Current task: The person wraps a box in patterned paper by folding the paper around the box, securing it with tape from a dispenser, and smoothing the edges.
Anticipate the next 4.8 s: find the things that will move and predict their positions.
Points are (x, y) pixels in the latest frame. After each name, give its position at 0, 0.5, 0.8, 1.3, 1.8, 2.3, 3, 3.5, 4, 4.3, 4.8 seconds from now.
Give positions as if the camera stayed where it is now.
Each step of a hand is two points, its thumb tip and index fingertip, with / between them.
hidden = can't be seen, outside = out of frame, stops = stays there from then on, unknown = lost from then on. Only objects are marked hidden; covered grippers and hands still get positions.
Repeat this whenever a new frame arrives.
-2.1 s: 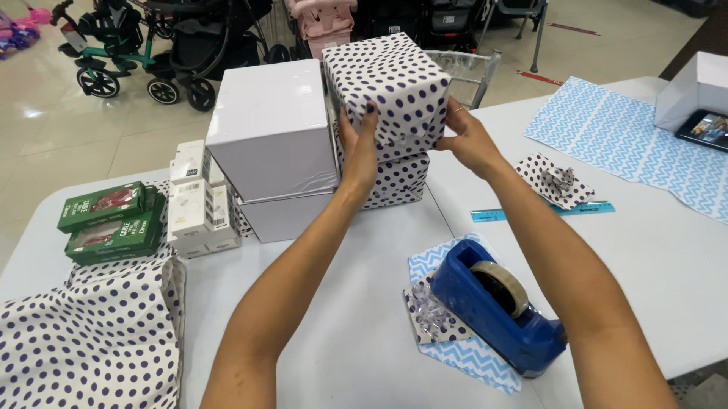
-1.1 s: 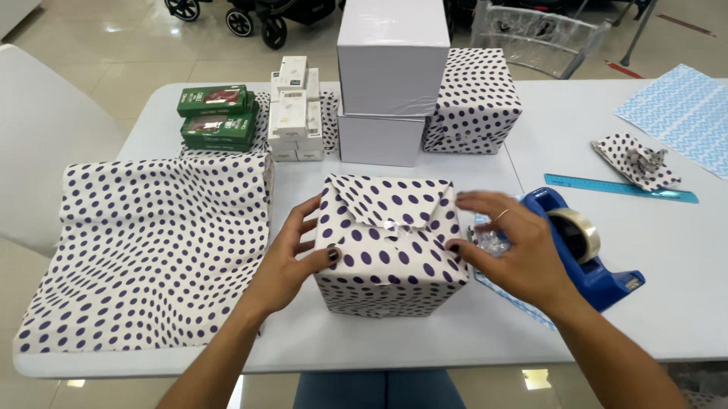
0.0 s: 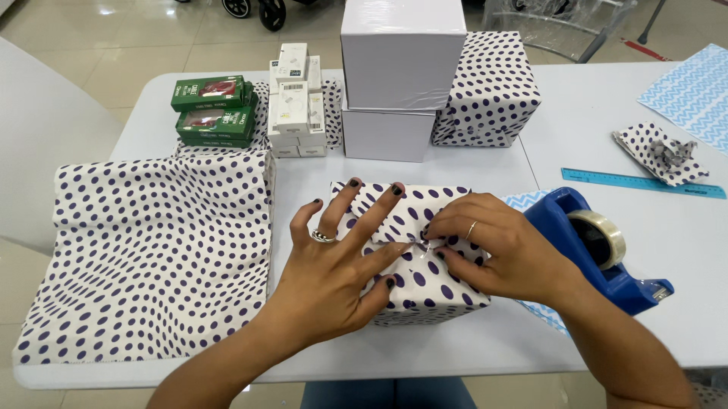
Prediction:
white cardboard box: (409, 256) (412, 257) (411, 258) (406, 265) (403, 257) (402, 254) (409, 250) (410, 256) (401, 278) (402, 268) (420, 254)
polka dot wrapping paper sheet: (409, 256) (413, 257) (411, 258) (406, 262) (403, 245) (402, 242) (411, 240) (411, 247) (402, 270) (405, 260) (421, 242)
left hand: (386, 277)/(403, 248) (391, 280)/(414, 240) (397, 282)/(429, 274) (367, 237)/(372, 198) (408, 167)/(414, 147) (414, 147)/(419, 144) (357, 176)/(358, 136) (383, 267)/(392, 201) (392, 269)/(391, 231) (371, 312)/(354, 235) (404, 293)/(374, 244)
right hand: (440, 249)/(430, 237) (442, 252)/(431, 229) (435, 259)/(433, 232) (430, 225)/(428, 215) (442, 142)/(427, 133) (437, 108)/(421, 102) (500, 265)/(501, 270) (514, 236)/(504, 221) (619, 265)/(617, 257) (654, 275)/(640, 276) (656, 268)/(652, 290)

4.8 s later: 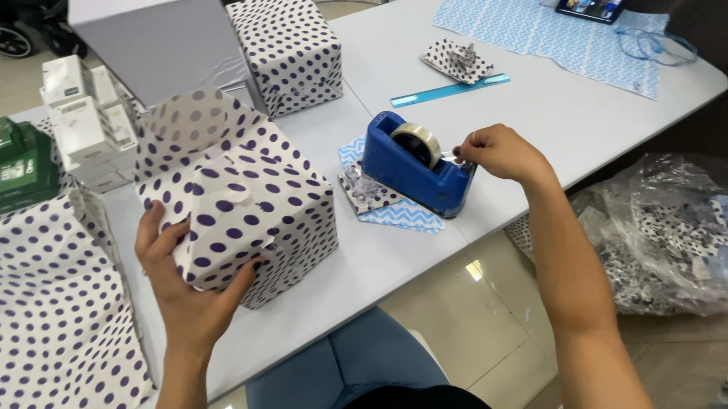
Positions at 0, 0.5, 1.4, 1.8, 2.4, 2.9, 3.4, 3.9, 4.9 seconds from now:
white cardboard box: (245, 216) (249, 207) (258, 219) (258, 225) (233, 257) (153, 310) (153, 310) (216, 259) (237, 242)
polka dot wrapping paper sheet: (239, 204) (245, 196) (254, 213) (257, 218) (228, 254) (140, 309) (140, 309) (212, 258) (233, 241)
left hand: (251, 260)/(188, 226) (251, 257)/(187, 224) (214, 256)/(182, 194) (240, 199)/(220, 197) (282, 276)/(253, 252) (179, 326)/(183, 308) (168, 275)/(80, 164) (232, 181)/(230, 147) (242, 211)/(232, 204)
right hand: (464, 148)/(469, 167) (480, 152)/(470, 161) (475, 192)/(489, 181) (436, 215)/(458, 195) (285, 257)/(278, 227) (253, 273)/(234, 232) (296, 213)/(294, 211) (281, 212)/(273, 217) (268, 208)/(263, 212)

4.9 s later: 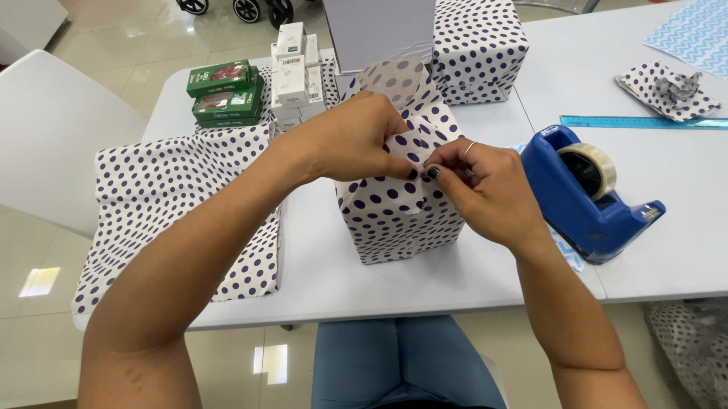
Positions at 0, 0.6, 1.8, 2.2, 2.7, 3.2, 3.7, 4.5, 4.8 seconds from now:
white cardboard box: (400, 187) (404, 188) (409, 188) (410, 189) (412, 186) (402, 176) (408, 239) stops
polka dot wrapping paper sheet: (400, 184) (404, 184) (410, 186) (410, 187) (413, 182) (402, 169) (408, 239) stops
left hand: (411, 164)/(403, 157) (412, 166)/(412, 152) (418, 175)/(409, 161) (421, 174)/(405, 157) (420, 152)/(417, 118) (336, 216)/(337, 180) (366, 250)/(340, 229) (401, 210)/(389, 175) (398, 209)/(391, 172)
right hand: (436, 167)/(430, 169) (442, 186)/(465, 171) (430, 183)/(423, 183) (434, 177)/(424, 183) (468, 167)/(471, 144) (454, 212)/(469, 170) (447, 216)/(458, 198) (403, 182)/(399, 180) (409, 184)/(408, 185)

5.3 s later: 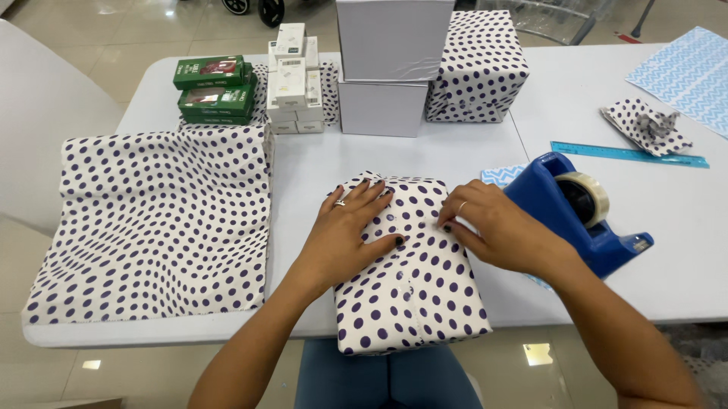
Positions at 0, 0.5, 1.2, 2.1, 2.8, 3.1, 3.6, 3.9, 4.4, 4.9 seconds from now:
white cardboard box: (407, 264) (402, 259) (403, 231) (396, 230) (404, 231) (398, 215) (394, 213) (394, 215) (391, 210) (399, 205)
polka dot wrapping paper sheet: (407, 264) (404, 259) (404, 232) (396, 231) (405, 232) (399, 216) (394, 215) (393, 216) (391, 211) (399, 206)
left hand: (399, 237)/(390, 197) (402, 232)/(391, 186) (420, 277)/(409, 204) (418, 277)/(410, 211) (412, 295)/(410, 209) (403, 278)/(408, 203) (372, 283)/(379, 237) (375, 275)/(374, 242) (368, 280)/(375, 276) (398, 278)/(404, 272)
right hand: (448, 227)/(445, 226) (507, 224)/(506, 210) (462, 215)/(446, 209) (439, 272)/(439, 274) (494, 229)/(496, 225) (516, 225)/(510, 215) (462, 260)/(457, 258) (414, 291)/(416, 295) (378, 280)/(390, 286) (414, 275)/(415, 279)

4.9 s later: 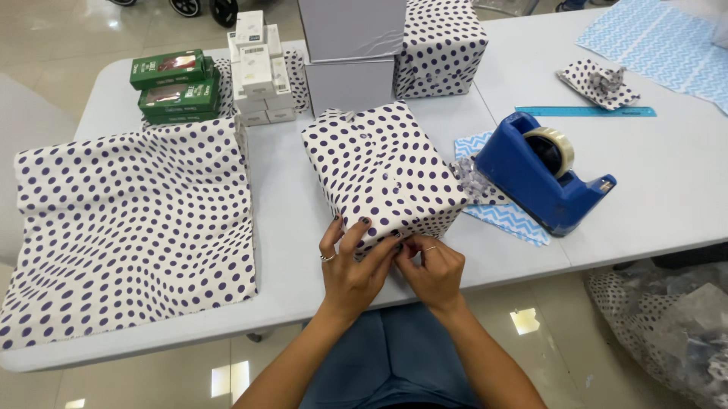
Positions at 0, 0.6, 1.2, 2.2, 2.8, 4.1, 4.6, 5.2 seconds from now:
white cardboard box: (384, 176) (382, 179) (382, 178) (373, 194) (365, 192) (369, 178) stops
polka dot wrapping paper sheet: (384, 176) (382, 179) (382, 178) (417, 193) (405, 186) hidden outside outside
left hand: (392, 246)/(397, 238) (389, 244)/(393, 240) (387, 244)/(391, 239) (289, 289)/(261, 268) (375, 248)/(375, 197) (326, 186)/(153, 45) outside outside
right hand: (406, 241)/(408, 245) (429, 238)/(431, 243) (459, 228)/(460, 231) (493, 196)/(490, 191) (449, 209)/(444, 183) unknown

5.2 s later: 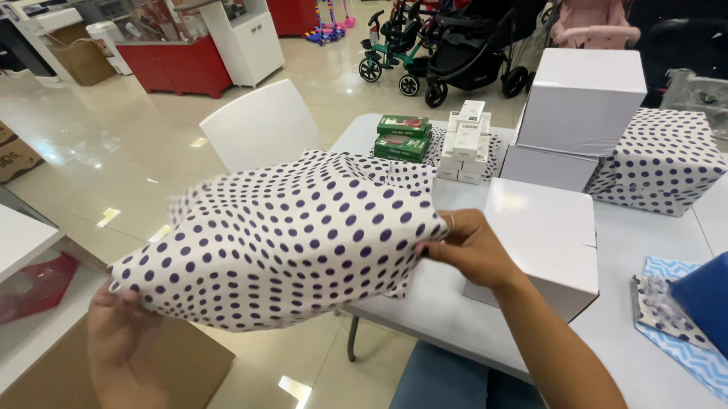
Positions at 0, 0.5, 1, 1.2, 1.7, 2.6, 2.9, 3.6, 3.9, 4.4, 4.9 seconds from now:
white cardboard box: (537, 248) (537, 248) (537, 248) (537, 248) (537, 248) (537, 248) (537, 248) (498, 266) (536, 259) outside outside
polka dot wrapping paper sheet: (290, 241) (259, 321) (294, 350) (315, 328) (316, 246) (326, 240) (329, 227) stops
polka dot wrapped box: (660, 161) (660, 161) (660, 161) (660, 161) (660, 161) (660, 161) (660, 161) (679, 150) (726, 157) outside outside
left hand: (128, 293)/(146, 266) (82, 335)/(81, 295) (142, 299)/(130, 289) (177, 274)/(176, 261) (207, 172)/(177, 159) (373, 240)/(361, 213) (453, 294)/(446, 233) (456, 269)/(442, 254) (489, 256)/(475, 246) outside/(720, 113) outside/(706, 116)
right hand: (418, 249)/(409, 239) (414, 295)/(413, 292) (428, 252)/(425, 259) (424, 254)/(438, 216) (406, 232)/(433, 219) (452, 364)/(438, 341) (675, 333)/(655, 315) (711, 177)/(721, 148) outside outside outside

